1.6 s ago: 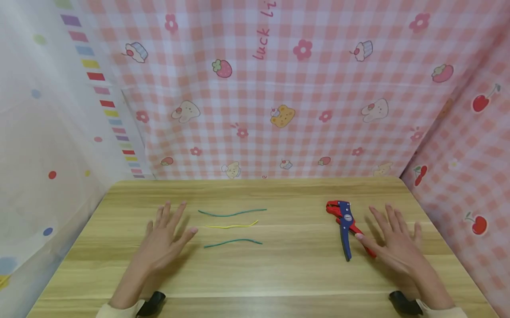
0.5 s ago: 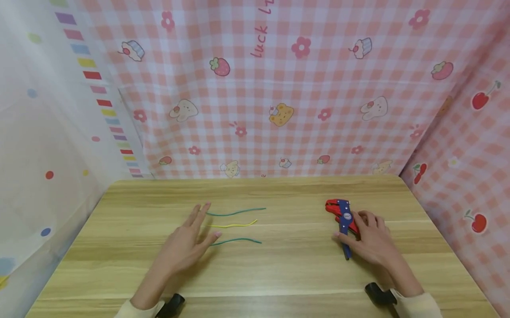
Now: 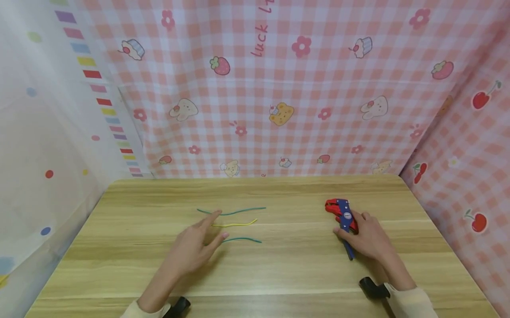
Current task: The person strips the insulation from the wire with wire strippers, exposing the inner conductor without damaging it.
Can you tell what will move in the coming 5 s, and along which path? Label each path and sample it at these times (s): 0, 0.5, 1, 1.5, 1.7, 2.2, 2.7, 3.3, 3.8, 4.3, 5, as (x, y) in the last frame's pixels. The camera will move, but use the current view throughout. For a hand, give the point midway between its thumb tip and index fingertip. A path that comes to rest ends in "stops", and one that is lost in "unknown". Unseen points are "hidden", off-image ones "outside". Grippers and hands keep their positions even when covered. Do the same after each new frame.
shorter green wire: (233, 239) (233, 239) (235, 241) (235, 241) (234, 240) (233, 235) (233, 237) (232, 227) stops
left hand: (225, 218) (234, 231) (234, 239) (232, 238) (232, 236) (232, 233) (232, 235) (231, 228) (230, 228) (230, 227) (233, 226)
right hand: (338, 217) (337, 215) (337, 216) (338, 216) (339, 219) (339, 228) (341, 226) (334, 212) (330, 214) (325, 220) (323, 219)

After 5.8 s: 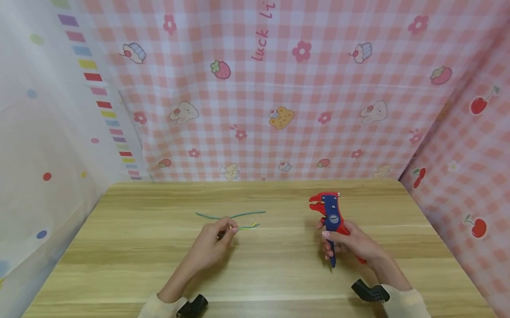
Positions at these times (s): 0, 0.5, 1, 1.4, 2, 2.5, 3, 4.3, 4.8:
red and blue wire stripper: (335, 223) (332, 219) (328, 217) (323, 217) (316, 221) (313, 224) (309, 226) (306, 231) (306, 231)
shorter green wire: (233, 229) (237, 224) (243, 217) (246, 213) (248, 214) (251, 214) (251, 213) (257, 215) (257, 215)
left hand: (237, 227) (240, 222) (248, 217) (251, 212) (252, 213) (254, 213) (253, 212) (257, 215) (258, 216)
right hand: (317, 228) (314, 224) (309, 225) (306, 226) (300, 229) (297, 233) (293, 236) (290, 243) (290, 242)

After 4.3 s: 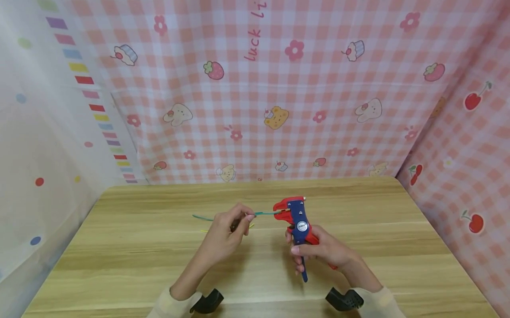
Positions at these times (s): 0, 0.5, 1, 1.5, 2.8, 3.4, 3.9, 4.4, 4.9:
shorter green wire: (253, 216) (253, 216) (251, 215) (251, 215) (243, 216) (242, 215) (243, 215) (241, 215) (238, 216)

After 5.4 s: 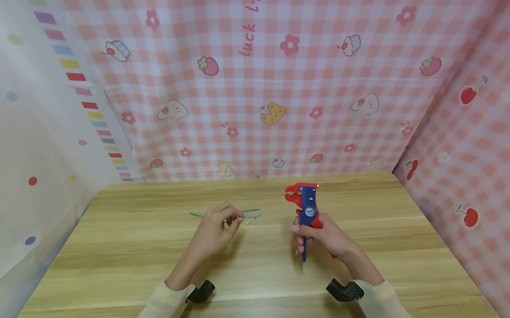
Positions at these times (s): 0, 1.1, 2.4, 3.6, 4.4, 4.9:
red and blue wire stripper: (310, 216) (317, 212) (328, 208) (322, 211) (320, 212) (317, 214)
shorter green wire: (236, 217) (226, 231) (232, 244) stops
yellow wire: (226, 226) (226, 226) (226, 226) (224, 235) (232, 225) (241, 220)
left hand: (242, 217) (233, 233) (230, 233) (224, 232) (232, 222) (243, 218)
right hand: (291, 226) (297, 222) (308, 216) (304, 220) (302, 221) (299, 224)

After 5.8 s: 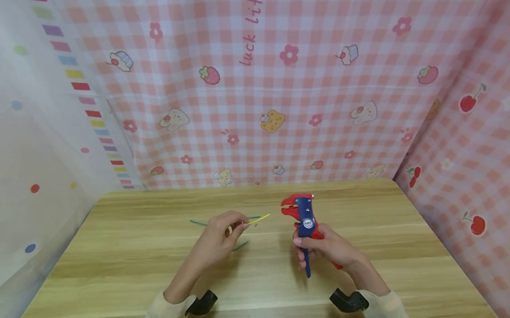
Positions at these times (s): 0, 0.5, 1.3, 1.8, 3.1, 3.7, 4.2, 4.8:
red and blue wire stripper: (308, 228) (303, 232) (298, 236) (297, 237) (293, 238) (291, 240) (293, 235) (296, 232)
right hand: (293, 238) (288, 244) (284, 250) (283, 253) (279, 252) (278, 255) (277, 249) (281, 244)

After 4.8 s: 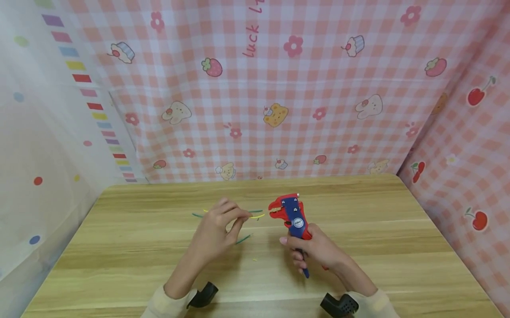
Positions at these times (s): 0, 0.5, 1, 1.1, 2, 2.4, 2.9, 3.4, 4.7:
red and blue wire stripper: (299, 227) (302, 225) (306, 222) (308, 222) (313, 218) stops
yellow wire: (238, 216) (236, 220) (233, 221) (232, 221) (226, 225) (226, 228) stops
longer green wire: (200, 216) (200, 216) (200, 216) (200, 216) (200, 216) (200, 216) (200, 216) (200, 216) (232, 217)
left hand: (248, 215) (247, 219) (243, 220) (242, 220) (235, 224) (235, 228) (236, 229) (236, 225) (234, 215)
right hand: (283, 239) (283, 235) (287, 230) (288, 230) (293, 225) stops

